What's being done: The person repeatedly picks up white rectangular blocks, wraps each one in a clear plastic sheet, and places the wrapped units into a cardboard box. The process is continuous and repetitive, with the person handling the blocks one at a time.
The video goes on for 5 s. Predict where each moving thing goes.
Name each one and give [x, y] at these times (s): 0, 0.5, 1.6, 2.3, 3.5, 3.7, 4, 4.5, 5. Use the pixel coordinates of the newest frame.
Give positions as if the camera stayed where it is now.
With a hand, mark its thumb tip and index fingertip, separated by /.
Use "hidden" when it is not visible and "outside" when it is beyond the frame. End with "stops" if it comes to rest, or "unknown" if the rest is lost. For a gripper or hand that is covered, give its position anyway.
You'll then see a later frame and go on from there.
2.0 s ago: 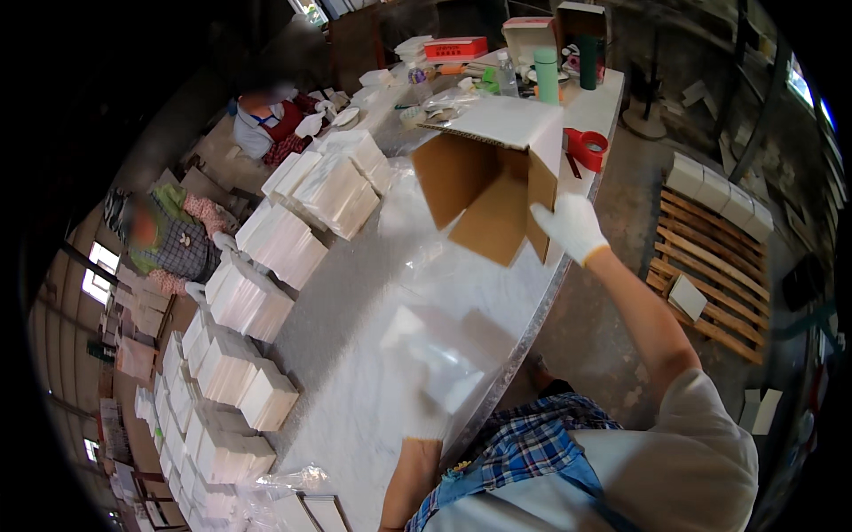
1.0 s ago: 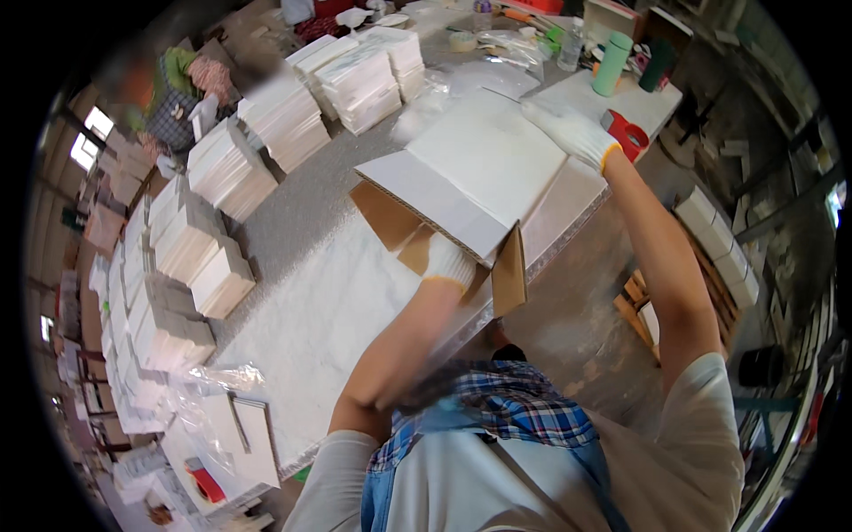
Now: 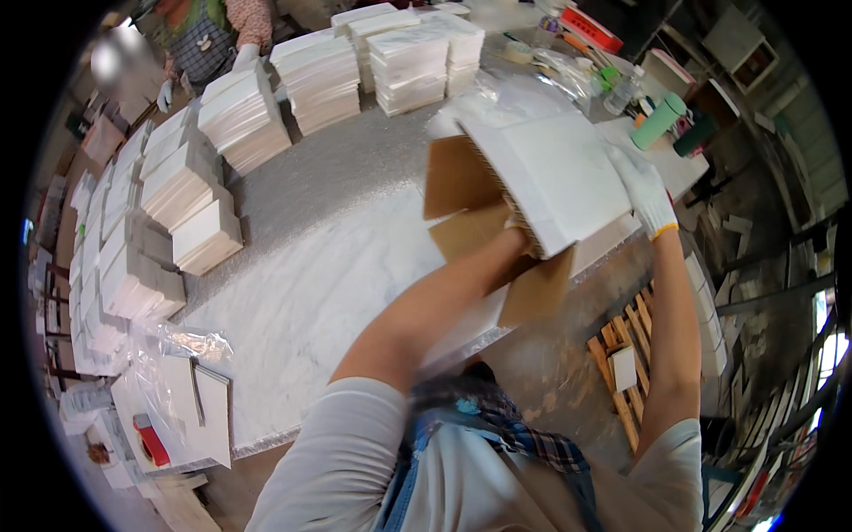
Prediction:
white cardboard box with brown interior: [526, 199] [578, 198] [537, 220] stops
clear plastic sheet: hidden hidden [174, 339] [168, 356] [289, 338] [292, 325] [304, 346] [320, 327] [295, 313]
left hand: [565, 209]/[566, 212] [589, 228]/[576, 220] [129, 364]/[143, 385] [126, 332]/[124, 336] [301, 350]/[301, 345] [297, 348]/[308, 351] [264, 337]/[276, 328] [291, 330]/[298, 327] [315, 340]/[318, 342]
right hand: [614, 151]/[614, 151] [655, 153]/[649, 144] [503, 261]/[498, 220] [384, 305]/[358, 284] [294, 322]/[297, 306] [297, 310]/[301, 289] [314, 329]/[320, 309] [314, 358]/[321, 322] [318, 321]/[323, 321]

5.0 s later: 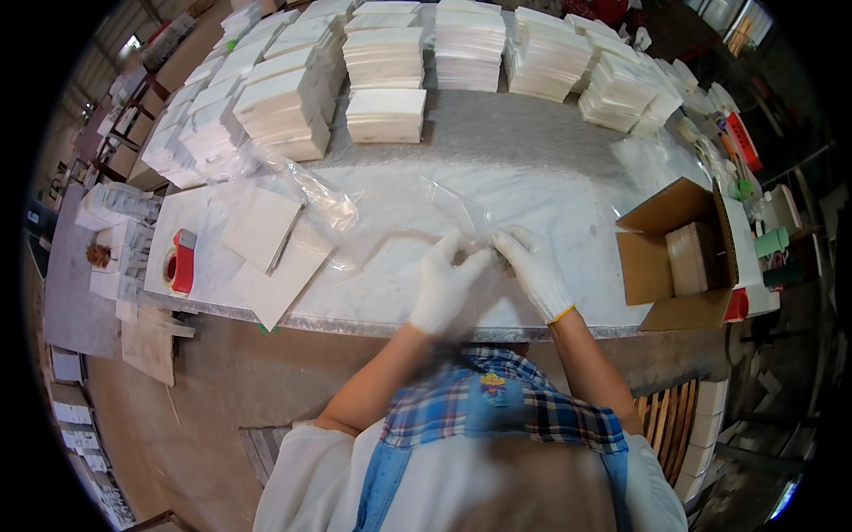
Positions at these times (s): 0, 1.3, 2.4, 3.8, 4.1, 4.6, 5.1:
clear plastic sheet: [433, 226] [465, 226] [466, 268] [512, 270] [511, 270] [500, 290] [494, 279]
left hand: [484, 250]/[481, 254] [386, 221]/[394, 227] [255, 154]/[250, 153] [436, 232]/[434, 220] [429, 200]/[429, 197] [453, 233]/[462, 189] [441, 208]/[440, 206]
right hand: [496, 236]/[488, 240] [561, 227]/[553, 225] [589, 266]/[583, 264] [628, 284]/[622, 281] [636, 291]/[630, 287] [613, 304]/[607, 303] [603, 312]/[599, 311]

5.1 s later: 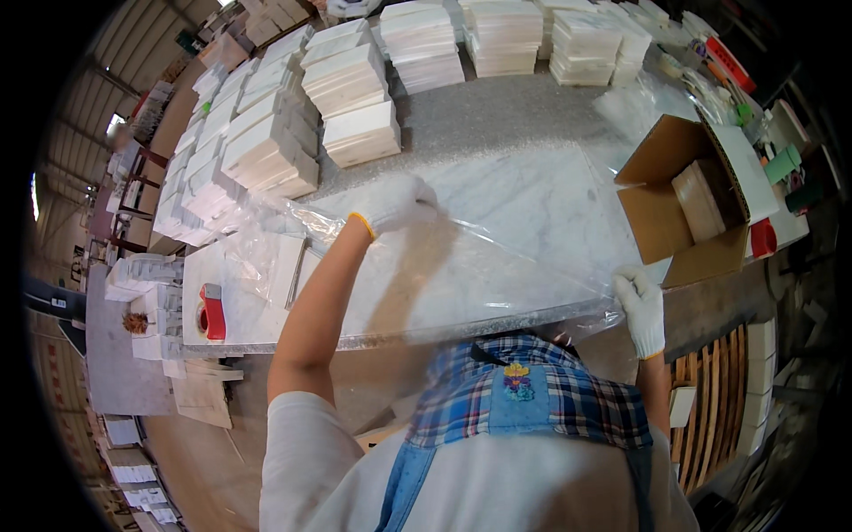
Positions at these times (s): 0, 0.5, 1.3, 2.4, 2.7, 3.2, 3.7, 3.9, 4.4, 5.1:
clear plastic sheet: [506, 266] [512, 265] [518, 265] [506, 237] stops
white rectangular marble tile: [358, 124] [358, 124] [358, 124] [358, 124] [358, 124] [358, 124] [363, 125] [367, 123] [361, 127] [384, 125]
left hand: [429, 211]/[429, 208] [494, 173]/[493, 173] [524, 193]/[518, 177] [560, 298]/[562, 258] [570, 309]/[572, 273] [535, 277]/[542, 256] [361, 147]/[359, 110] [364, 146]/[365, 107] [363, 153]/[354, 117] [398, 153]/[373, 130]
right hand: [616, 277]/[613, 276] [551, 349]/[554, 323] [552, 348]/[540, 339] [532, 311]/[514, 292] [522, 253]/[521, 211] [512, 304]/[532, 252] [506, 307]/[509, 264] [508, 305]/[512, 265] [508, 300]/[513, 265] [510, 296]/[511, 262]

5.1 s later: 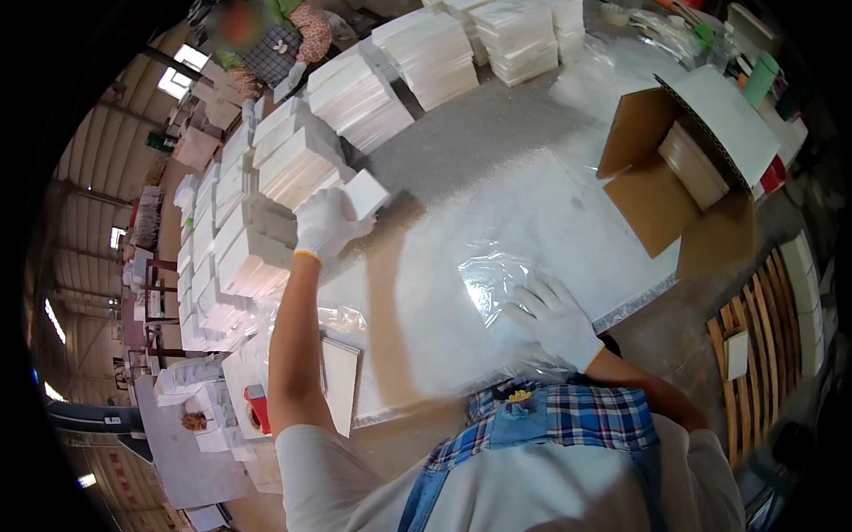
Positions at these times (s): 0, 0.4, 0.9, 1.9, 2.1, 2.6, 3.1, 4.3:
clear plastic sheet: [499, 286] [515, 293] [514, 297] [507, 295] [506, 301] [505, 304] [506, 295] [536, 279]
white rectangular marble tile: [349, 203] [491, 237] [492, 234] [490, 234] [491, 234] [494, 239] stops
left hand: [372, 226]/[342, 210] [502, 263]/[472, 230] [503, 260]/[476, 223] [506, 258]/[481, 225] [508, 257]/[483, 224] [511, 263]/[486, 226] [544, 293]/[519, 256] [584, 363]/[585, 355]
right hand: [522, 337]/[513, 304] [520, 340]/[512, 305] [523, 343]/[513, 309] [523, 348]/[512, 308] [523, 344]/[514, 309] [525, 340]/[515, 309] [535, 192]/[537, 166] [507, 183]/[508, 162]

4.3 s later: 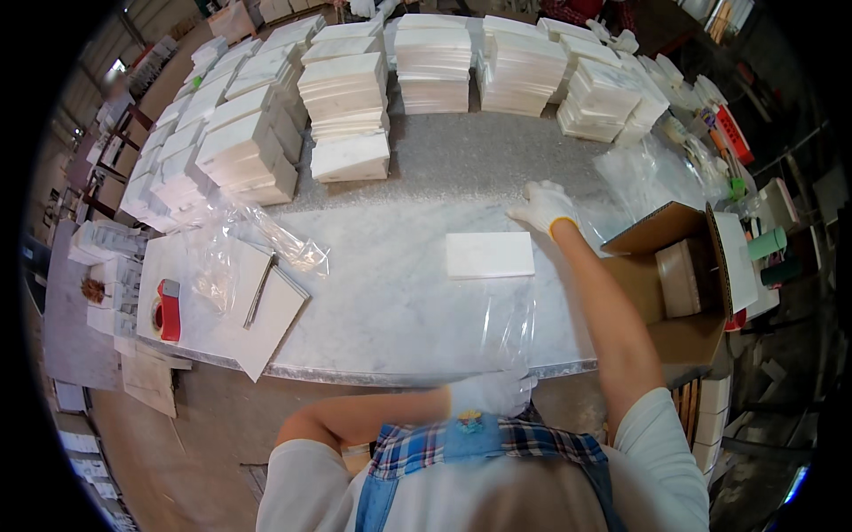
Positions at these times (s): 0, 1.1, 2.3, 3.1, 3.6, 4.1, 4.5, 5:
clear plastic sheet: [503, 306] [494, 315] [483, 320] [481, 320] [480, 318] [483, 319] [476, 318] [486, 318]
white rectangular marble tile: [350, 153] [350, 153] [345, 152] [340, 158] [344, 161] [363, 161] [358, 161] [391, 163]
short stack of white marble tiles: [351, 164] [351, 164] [351, 164] [351, 164] [350, 169] [367, 176] stops
left hand: [515, 399]/[517, 392] [529, 386]/[533, 374] [348, 180]/[334, 139] [313, 133]/[309, 144] [302, 140]/[313, 157] [347, 170]/[326, 162] [362, 185]/[351, 144] [399, 195]/[385, 154]
right hand: [518, 211]/[525, 193] [519, 251]/[507, 246] [517, 284]/[511, 273] stops

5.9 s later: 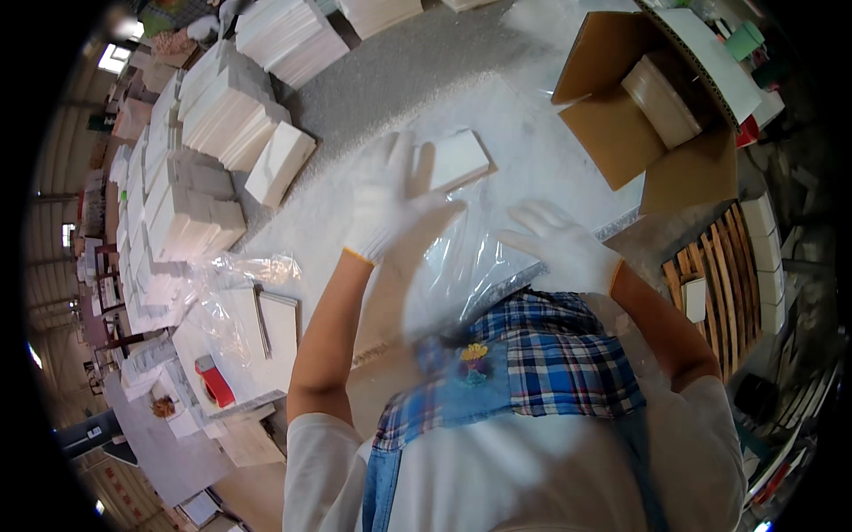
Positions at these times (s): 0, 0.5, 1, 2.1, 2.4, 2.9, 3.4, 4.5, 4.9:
clear plastic sheet: [466, 253] [448, 257] [448, 257] [423, 161] [409, 136] [418, 126] [426, 126] [437, 141] [432, 155]
left hand: [432, 193]/[405, 137] [411, 252]/[426, 217] [426, 270]/[425, 221] [390, 136]/[396, 140] [365, 109]/[371, 121] [374, 115]/[381, 122] [369, 112]/[379, 123] [400, 185]/[396, 197] [299, 170]/[265, 158]
right hand: [532, 267]/[502, 234] [495, 268]/[479, 256] [487, 274]/[478, 263] [443, 138]/[442, 117] [410, 89]/[410, 92] [400, 37]/[407, 53] [463, 104]/[476, 102] [459, 142]/[460, 113] [452, 139]/[449, 113]

